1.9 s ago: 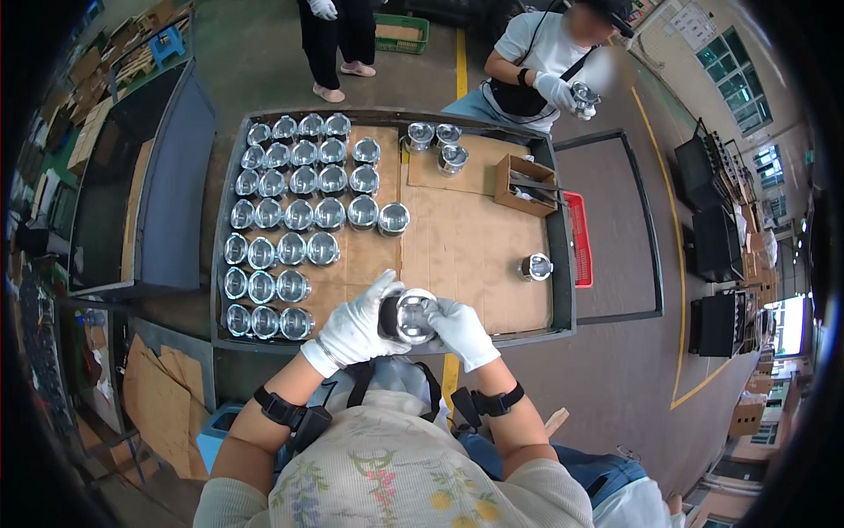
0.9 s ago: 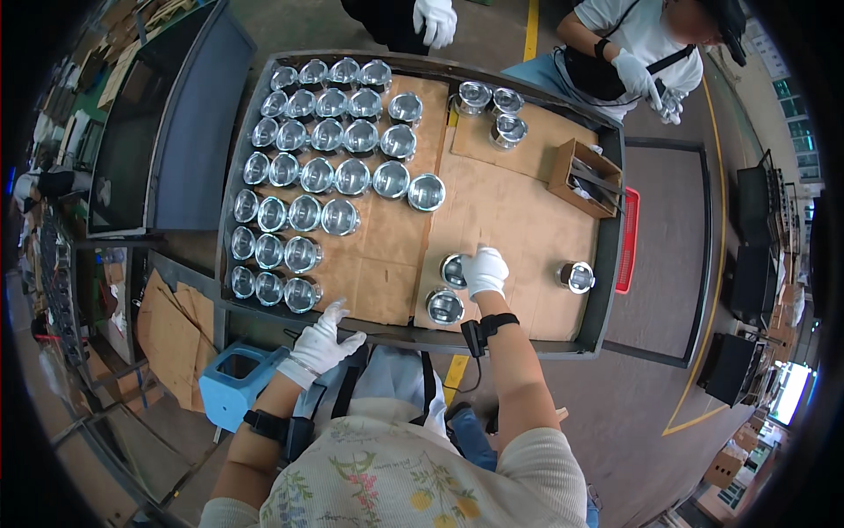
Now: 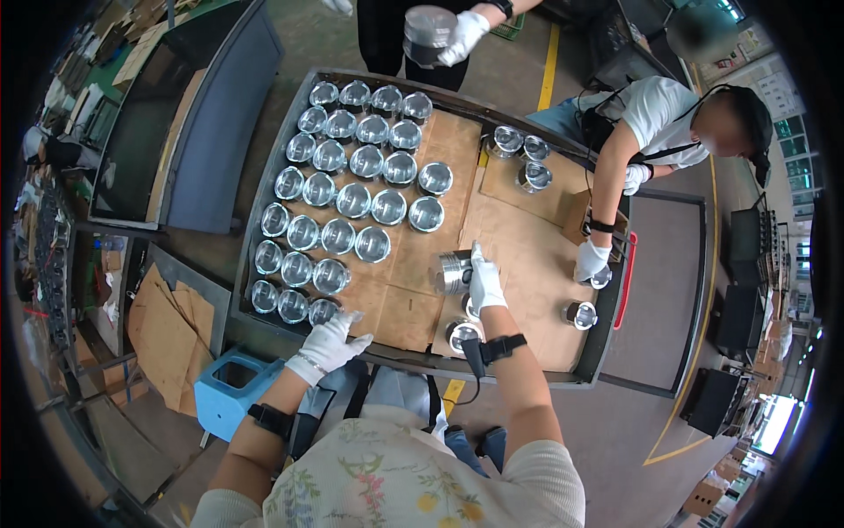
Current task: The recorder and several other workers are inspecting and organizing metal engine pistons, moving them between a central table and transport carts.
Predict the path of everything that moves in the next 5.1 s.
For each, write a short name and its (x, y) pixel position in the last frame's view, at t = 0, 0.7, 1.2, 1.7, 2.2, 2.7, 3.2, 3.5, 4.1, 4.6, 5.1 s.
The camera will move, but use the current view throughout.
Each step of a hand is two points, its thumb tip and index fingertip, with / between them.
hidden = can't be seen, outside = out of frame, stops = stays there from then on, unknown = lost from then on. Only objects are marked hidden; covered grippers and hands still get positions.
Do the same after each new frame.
silver metal piston: (455, 272) (400, 362) (359, 361) (370, 367) (375, 380) (397, 406) (442, 389) (456, 365) (483, 266) (495, 271) (495, 271)
left hand: (368, 340)/(357, 315) (401, 386)/(413, 324) (368, 386)/(335, 320) (361, 389)/(345, 325) (382, 406)/(346, 395) (400, 421)/(358, 374) (438, 389)/(455, 358) (448, 346)/(460, 338) (486, 256)/(484, 255) (471, 306)/(485, 295) (467, 330)/(467, 314)
right hand: (475, 247)/(464, 263) (442, 310)/(420, 318) (413, 311)/(392, 283) (433, 306)/(375, 307) (449, 326)/(379, 303) (494, 314)/(394, 300) (492, 330)/(423, 333) (492, 342)/(450, 337) (514, 391)/(487, 386) (538, 344)/(546, 336) (531, 339)/(538, 337)

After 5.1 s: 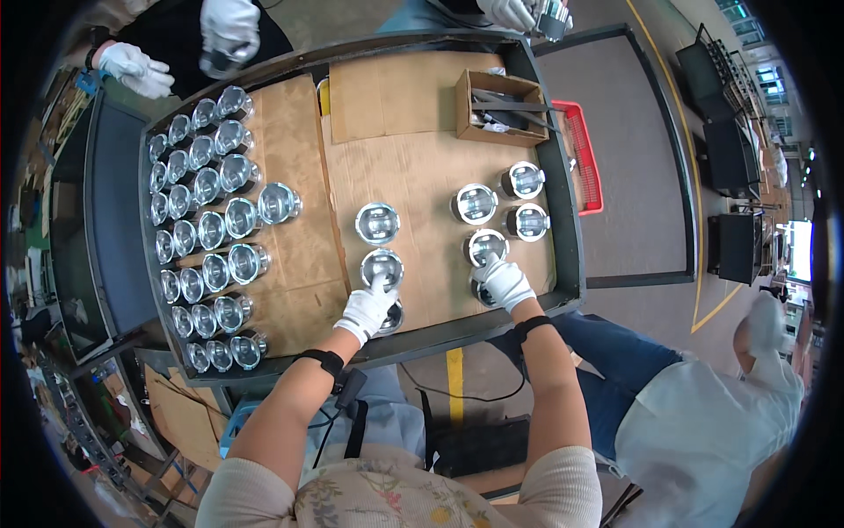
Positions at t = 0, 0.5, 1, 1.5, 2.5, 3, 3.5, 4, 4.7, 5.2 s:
silver metal piston: (381, 269) (356, 278) (380, 376) outside (433, 510) stops
silver metal piston: (386, 315) (361, 329) (343, 383) (432, 522) (427, 488) (432, 504) stops
silver metal piston: (487, 248) (477, 332) (438, 501) outside outside (393, 523) (425, 491) (427, 496) hidden hidden
silver metal piston: (488, 288) (434, 369) (395, 494) outside (364, 527) (396, 519) (427, 481) (429, 488) hidden hidden
left hand: (396, 298)/(390, 280) (360, 314)/(372, 306) (350, 376)/(363, 373) (445, 527)/outside (426, 505)/(430, 501) (436, 516)/(435, 517) (454, 523)/(455, 526) (436, 526)/(438, 526) (408, 515)/(415, 510) (347, 421)/(356, 410)
right hand: (480, 274)/(491, 266) (447, 361)/(441, 341) (405, 490)/(409, 478) outside (356, 526)/(364, 527) (392, 516)/(398, 515) (434, 482)/(428, 478) (432, 483)/(437, 485) (442, 489)/(448, 482) (382, 368)/(384, 356)

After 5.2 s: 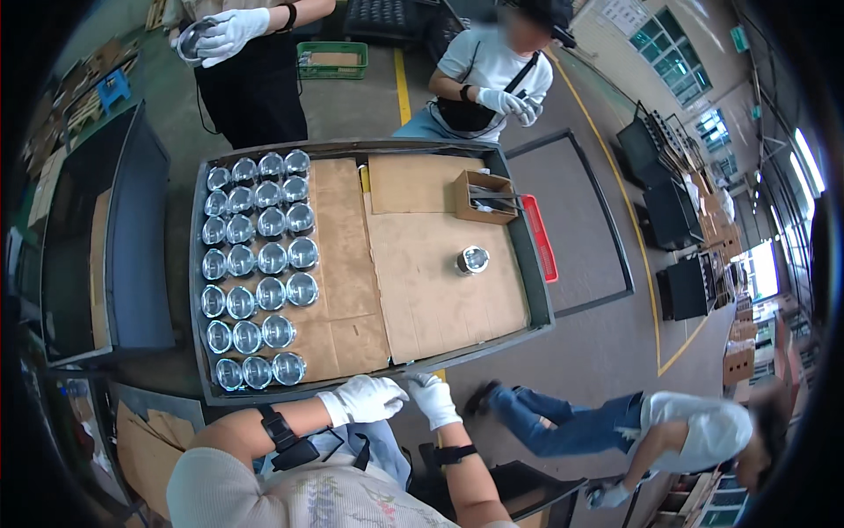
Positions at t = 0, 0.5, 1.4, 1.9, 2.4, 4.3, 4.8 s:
silver metal piston: (473, 260) (473, 264) (456, 484) outside outside hidden hidden
white work glove: hidden hidden hidden hidden hidden (333, 431) (303, 427)
left hand: (402, 409)/(405, 403) (395, 381)/(393, 375) (395, 414)/(398, 409) (440, 490)/(443, 485) (431, 505)/(429, 499) (299, 366)/(312, 365) (225, 348)/(246, 356)
right hand: (411, 384)/(411, 376) (470, 272)/(470, 270) (457, 476)/(445, 477) outside (434, 520)/(431, 522) (325, 425)/(302, 411) unknown

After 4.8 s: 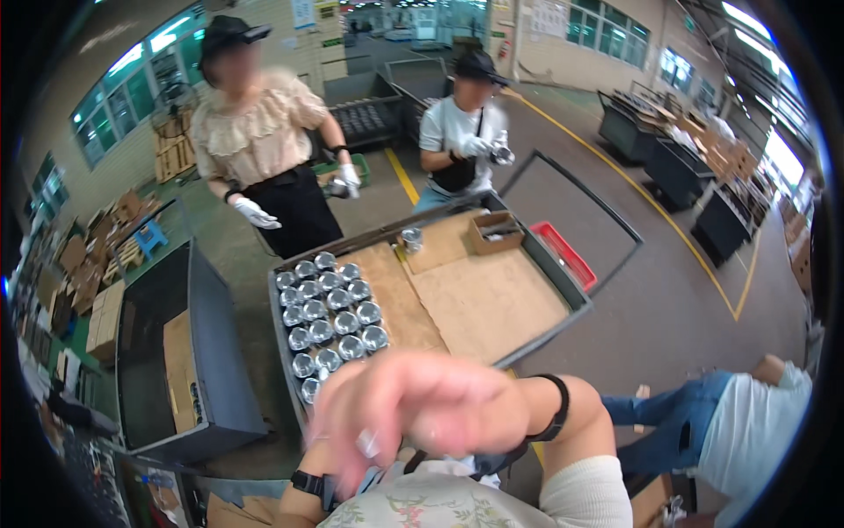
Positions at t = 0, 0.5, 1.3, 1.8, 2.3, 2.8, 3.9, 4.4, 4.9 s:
white work glove: (395, 426) (367, 421) (370, 407) (373, 403) (374, 404) (377, 414) stops
left hand: (324, 371)/(341, 378) (327, 377)/(341, 381) (340, 366)/(356, 368) (345, 369)/(361, 373) stops
right hand: (430, 445)/(370, 461) outside outside outside outside outside outside outside outside

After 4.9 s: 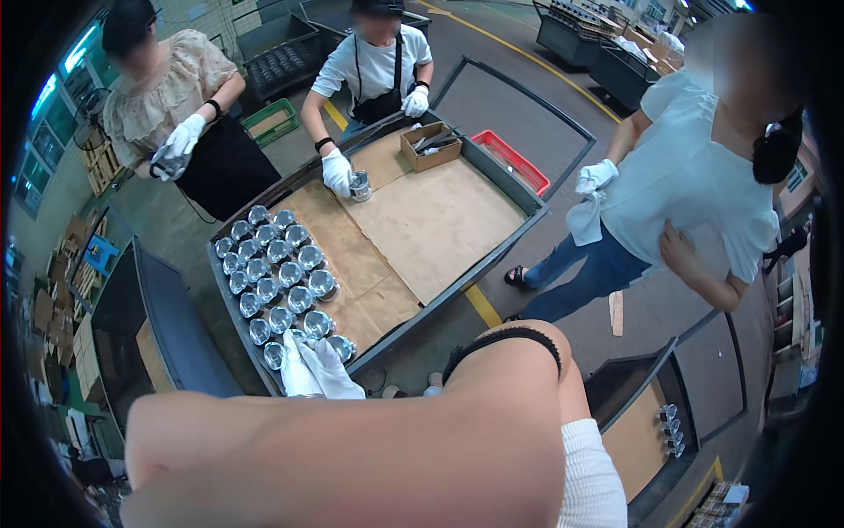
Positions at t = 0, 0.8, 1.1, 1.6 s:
white work glove: (332, 370) (330, 379) (333, 378) (320, 336)
left hand: (284, 334)/(302, 335) (278, 342)/(293, 342) (284, 332)/(301, 332) (266, 301)/(285, 298)
right hand: outside outside outside (362, 374)/(377, 359)

